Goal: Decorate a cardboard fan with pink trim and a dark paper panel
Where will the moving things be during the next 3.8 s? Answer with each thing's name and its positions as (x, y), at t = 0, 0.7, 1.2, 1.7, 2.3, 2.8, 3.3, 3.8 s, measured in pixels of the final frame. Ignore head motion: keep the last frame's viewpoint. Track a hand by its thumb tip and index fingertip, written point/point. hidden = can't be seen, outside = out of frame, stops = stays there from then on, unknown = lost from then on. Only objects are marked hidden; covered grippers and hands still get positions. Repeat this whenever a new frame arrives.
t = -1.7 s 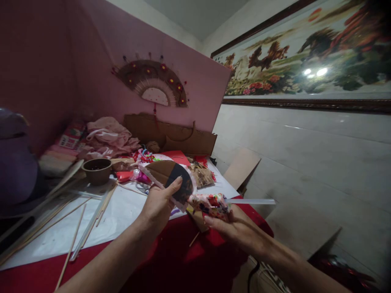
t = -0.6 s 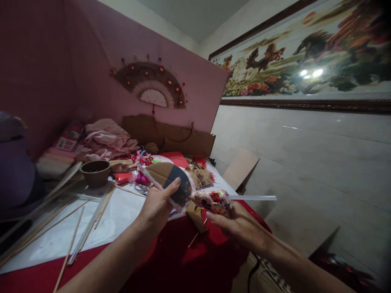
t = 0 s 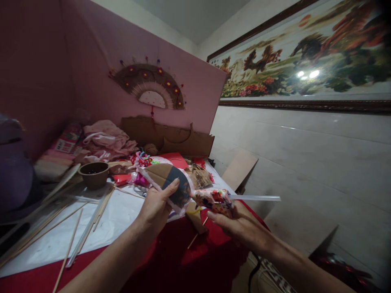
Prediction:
pink-trimmed cardboard fan with dark panel: (170, 181) (170, 182) (171, 183) (174, 184) (176, 186) (174, 185) (175, 186) (177, 187)
left hand: (183, 181)/(180, 177) (183, 180)/(180, 177) (182, 181)/(181, 177) (185, 183)/(185, 181) (187, 186)/(186, 183) (185, 184)/(184, 181) (186, 186)/(184, 182) (189, 187)/(189, 183)

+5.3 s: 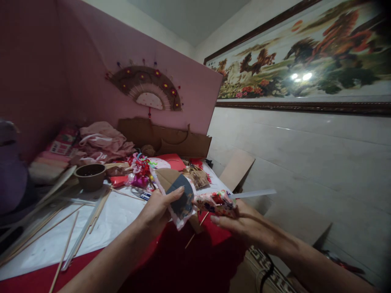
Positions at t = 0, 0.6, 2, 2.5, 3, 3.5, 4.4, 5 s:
pink-trimmed cardboard fan with dark panel: (176, 189) (177, 191) (176, 190) (178, 192) (180, 192) (182, 194) stops
floral hot glue gun: (218, 203) (219, 193) (219, 203) (220, 194) (219, 194) (220, 193) (222, 197) (223, 200)
left hand: (186, 189)/(185, 183) (186, 190)/(186, 182) (186, 190)/(185, 185) (188, 192)/(188, 185) (189, 193)/(190, 188) (191, 196)/(192, 190) stops
right hand: (213, 217)/(208, 216) (212, 206)/(215, 211) (213, 218)/(206, 216) (212, 207)/(219, 216) (211, 206)/(214, 211) (212, 205)/(203, 199) unknown

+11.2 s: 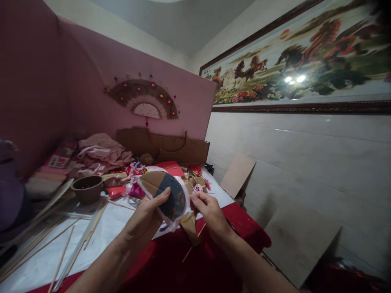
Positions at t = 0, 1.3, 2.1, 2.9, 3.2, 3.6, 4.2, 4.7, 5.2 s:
pink-trimmed cardboard fan with dark panel: (167, 192) (157, 189) (158, 188) (158, 188) (158, 188) (157, 188) (158, 189) (159, 190) (162, 190)
left hand: (173, 190)/(175, 184) (165, 187)/(167, 183) (164, 187)/(170, 182) (167, 187)/(166, 177) (167, 188)/(165, 177) (168, 188)/(162, 175) (170, 190)/(164, 177) (166, 188)/(172, 183) (169, 189)/(174, 185)
right hand: (192, 194)/(188, 202) (179, 198)/(173, 213) (185, 189)/(178, 200) (182, 194)/(182, 200) (181, 195)/(181, 200) (182, 195)/(183, 203) (182, 200)/(182, 206) (185, 189)/(184, 203) (181, 193)/(183, 209)

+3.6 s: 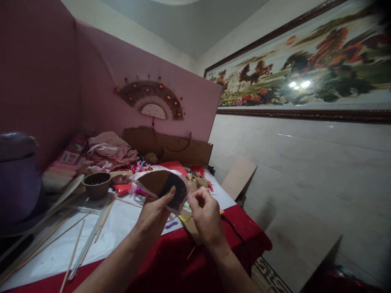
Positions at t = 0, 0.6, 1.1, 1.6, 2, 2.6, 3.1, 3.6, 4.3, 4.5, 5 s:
pink-trimmed cardboard fan with dark panel: (166, 187) (167, 188) (167, 189) (170, 189) (169, 190) (166, 190) (164, 189) (150, 178) (155, 185) (156, 186) (162, 187)
left hand: (177, 187)/(170, 175) (178, 189)/(172, 176) (174, 187)/(180, 183) (177, 188)/(182, 184) (176, 189)/(182, 185) (176, 190)/(179, 186) (170, 186)/(175, 182) (157, 178)/(159, 171) (153, 178)/(154, 172) (155, 178)/(156, 172) (162, 180)/(164, 174)
right hand: (189, 194)/(190, 203) (188, 199)/(188, 205) (192, 189)/(191, 202) (189, 192)/(189, 208) (190, 193)/(187, 212) (187, 197)/(186, 209) (193, 181)/(185, 193) (169, 180)/(168, 187) (180, 179)/(172, 190) (180, 176)/(173, 189) (176, 179)/(172, 193)

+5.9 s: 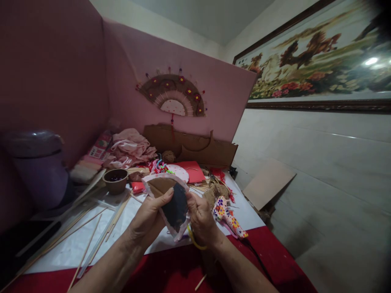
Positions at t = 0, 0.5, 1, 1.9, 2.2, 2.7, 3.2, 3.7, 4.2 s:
right hand: (188, 194)/(182, 208) (197, 196)/(187, 216) (191, 188)/(189, 200) (190, 197)/(187, 201) (191, 195)/(189, 199) (191, 198)/(188, 200) (203, 187)/(196, 194) (189, 191)/(189, 205) (184, 194)/(191, 208)

